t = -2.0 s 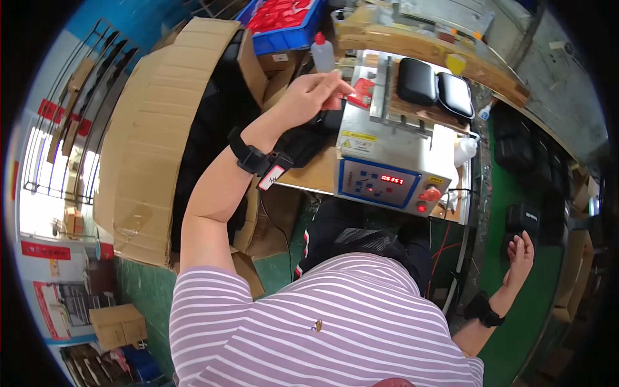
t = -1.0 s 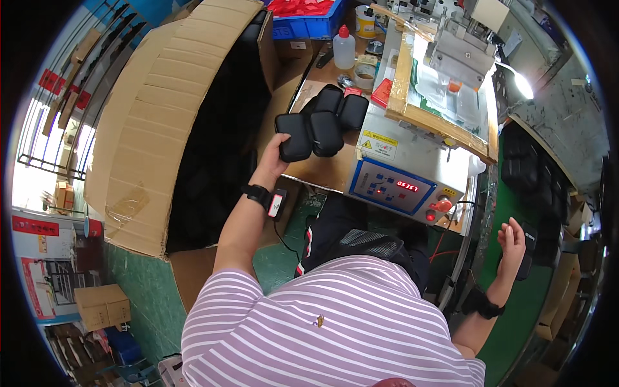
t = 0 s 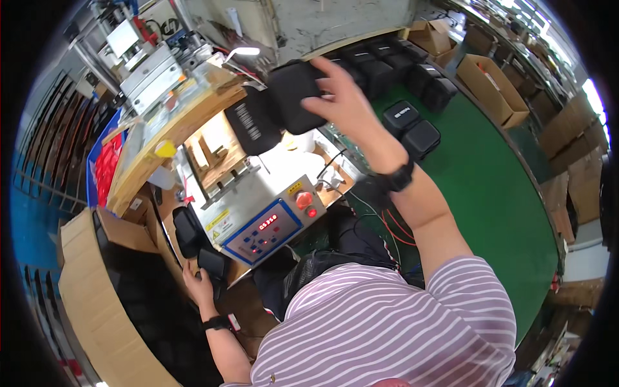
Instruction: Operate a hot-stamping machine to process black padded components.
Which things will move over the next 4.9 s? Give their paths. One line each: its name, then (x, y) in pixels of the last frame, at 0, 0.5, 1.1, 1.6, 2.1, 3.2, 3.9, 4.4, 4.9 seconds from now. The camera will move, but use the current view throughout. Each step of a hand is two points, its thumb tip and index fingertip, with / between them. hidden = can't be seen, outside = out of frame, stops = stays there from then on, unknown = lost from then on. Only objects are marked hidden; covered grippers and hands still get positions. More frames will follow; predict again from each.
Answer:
black padded case shell: (278, 106) (414, 127) (417, 98) (416, 88) stops
black padded case shell: (411, 129) (407, 141) (408, 111) hidden hidden hidden hidden hidden hidden
black padded case shell: (210, 268) (210, 274) (210, 274) (210, 274) (219, 273) (234, 133) (231, 125) hidden hidden
left hand: (201, 271)/(186, 261) (189, 272)/(177, 265) (190, 301)/(179, 293) (182, 305)/(170, 297) (210, 270)/(215, 247) (222, 131)/(202, 125) (179, 232)/(175, 229) (224, 240)/(194, 250) (218, 264)/(192, 267)
right hand: (307, 105)/(316, 60) (428, 151)/(452, 138) (418, 131)/(425, 105) (428, 100)/(437, 87) (367, 132)/(367, 131) (357, 147)/(356, 150) (357, 143)/(357, 145) (353, 142)/(353, 144) (293, 112)/(290, 110)

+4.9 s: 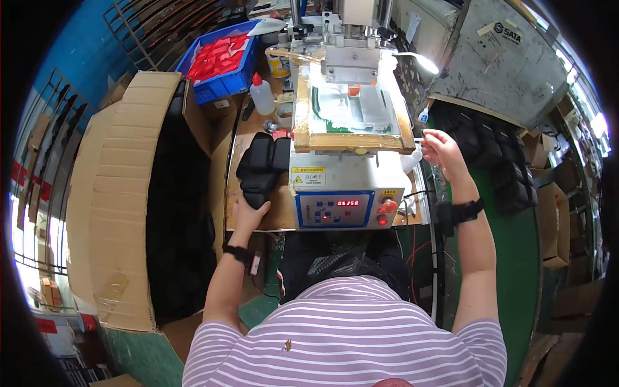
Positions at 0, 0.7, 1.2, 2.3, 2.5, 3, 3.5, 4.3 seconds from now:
black padded case shell: hidden (402, 115) (472, 206) (473, 209) (473, 209) (473, 209) (473, 209) hidden
black padded case shell: (257, 187) (341, 139) (374, 117) hidden hidden hidden (397, 115) (477, 210)
black padded case shell: hidden hidden hidden (260, 156) (253, 158) (250, 190) (246, 185) (356, 122)
left hand: (268, 206)/(240, 191) (319, 180)/(326, 113) (368, 133)/(357, 97) (292, 165)/(288, 149) (281, 180)/(278, 161) (268, 211)/(257, 191) (253, 212)/(227, 189) (342, 150)/(348, 93)
right hand: (428, 136)/(424, 132) (431, 117)/(436, 102) (483, 217)/(485, 213) (497, 210)/(503, 203) (487, 194)/(489, 187) (415, 117)/(413, 112) (430, 134)/(439, 118) (483, 235)/(491, 236)

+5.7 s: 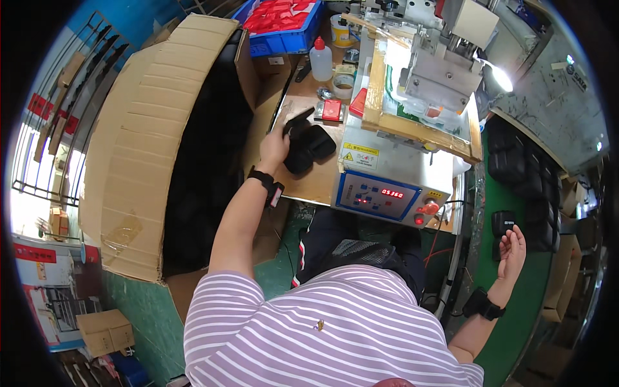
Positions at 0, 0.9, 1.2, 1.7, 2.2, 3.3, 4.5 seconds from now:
black padded case shell: hidden (431, 111) (482, 133) (503, 231) stops
black padded case shell: (299, 124) (307, 152) (302, 153) (367, 110) (451, 114) hidden (502, 141)
black padded case shell: (313, 150) (313, 150) (313, 150) (313, 150) (313, 150) (310, 140) (293, 166)
left hand: (285, 137)/(282, 130) (309, 178)/(285, 147) (297, 175)/(276, 145) (332, 155)/(323, 85) (423, 122)/(424, 81) (297, 161)/(298, 149) (296, 188)/(275, 162)
right hand: (514, 232)/(514, 225) (462, 111)/(469, 101) (512, 164)/(524, 150) (506, 252)/(510, 253) (515, 260)/(519, 256) (513, 225)/(514, 218) (511, 164)/(529, 147)

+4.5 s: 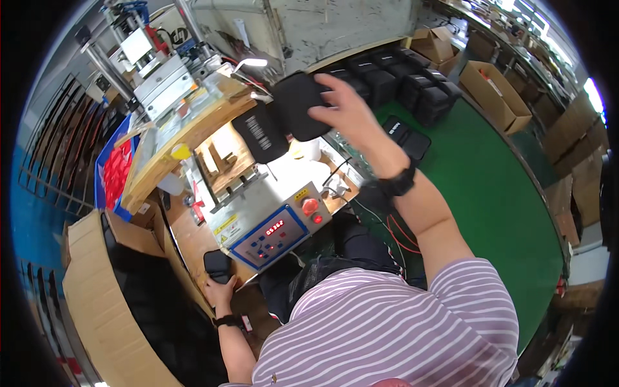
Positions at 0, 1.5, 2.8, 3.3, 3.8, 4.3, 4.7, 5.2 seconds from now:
black padded case shell: (281, 116) (406, 113) stops
black padded case shell: (219, 266) (241, 143) hidden hidden (237, 137) stops
black padded case shell: hidden hidden hidden hidden (186, 282) (224, 259) stops
black padded case shell: hidden hidden hidden hidden (189, 255) (206, 237) stops
left hand: (234, 279)/(205, 275) (239, 167)/(222, 133) (178, 345)/(168, 362) (172, 347)/(172, 364) (181, 295)/(180, 305) (205, 339)/(191, 343) (202, 340)/(188, 343) (174, 288)/(176, 286)
right hand: (315, 114)/(322, 81) (385, 137)/(390, 116) (365, 151)/(365, 156) (365, 153)/(365, 157) (364, 152)/(364, 156) (365, 153)/(365, 157) (363, 155)/(364, 159) (363, 158)/(363, 160)

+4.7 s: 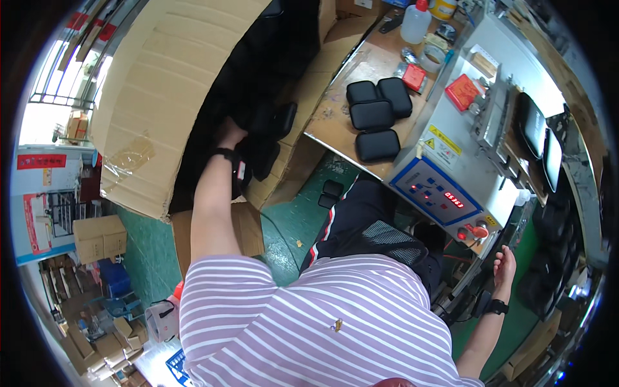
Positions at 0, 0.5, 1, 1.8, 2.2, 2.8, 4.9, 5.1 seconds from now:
black padded case shell: (540, 141) (540, 141) (540, 141) (540, 141) (534, 140) (540, 282) stops
black padded case shell: hidden (320, 91) (341, 110) (339, 110) (336, 110) (367, 88) hidden hidden
black padded case shell: hidden (339, 71) hidden hidden hidden (354, 123) stops
left hand: (246, 132)/(231, 118) (312, 83)/(310, 81) (331, 102)/(329, 71) (329, 101)/(334, 74) (328, 100)/(336, 74) (340, 84)/(340, 34) (376, 111)/(379, 97) (387, 110)/(389, 95)
right hand: (508, 247)/(504, 247) (507, 249)/(504, 248) (506, 248)/(503, 247) (556, 187)/(553, 180) (554, 156)/(568, 153) (534, 292)/(534, 296) (508, 244)/(505, 244) (514, 239)/(510, 236)

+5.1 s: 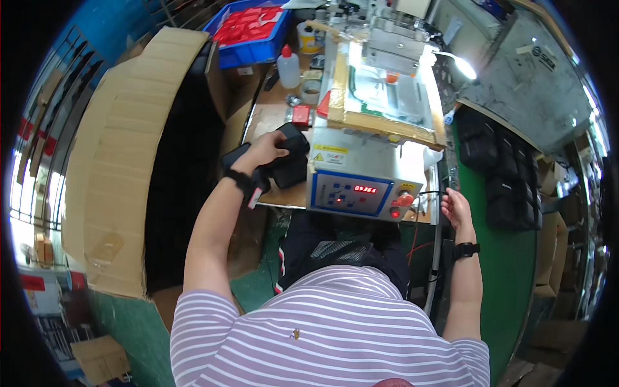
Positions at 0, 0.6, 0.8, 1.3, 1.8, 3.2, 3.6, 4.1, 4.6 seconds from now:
black padded case shell: (284, 164) (256, 163) (260, 164) (251, 163) (267, 164) (407, 104) (408, 98) hidden hidden
black padded case shell: hidden (406, 100) (424, 105) (508, 206) stops
left hand: (285, 152)/(283, 140) (256, 147)/(254, 145) (259, 152)/(261, 143) (256, 186)/(231, 160) (280, 189)/(242, 165) (415, 139)/(417, 108) (257, 114)/(258, 132) (278, 172)/(249, 163) (278, 177)/(246, 163)
right hand: (451, 189)/(447, 190) (427, 103)/(432, 99) (440, 111)/(453, 100) (515, 212)/(514, 211) (476, 202)/(479, 196) (458, 200)/(455, 198) (460, 197)/(457, 197) (463, 198)/(460, 197) (459, 132)/(455, 126)

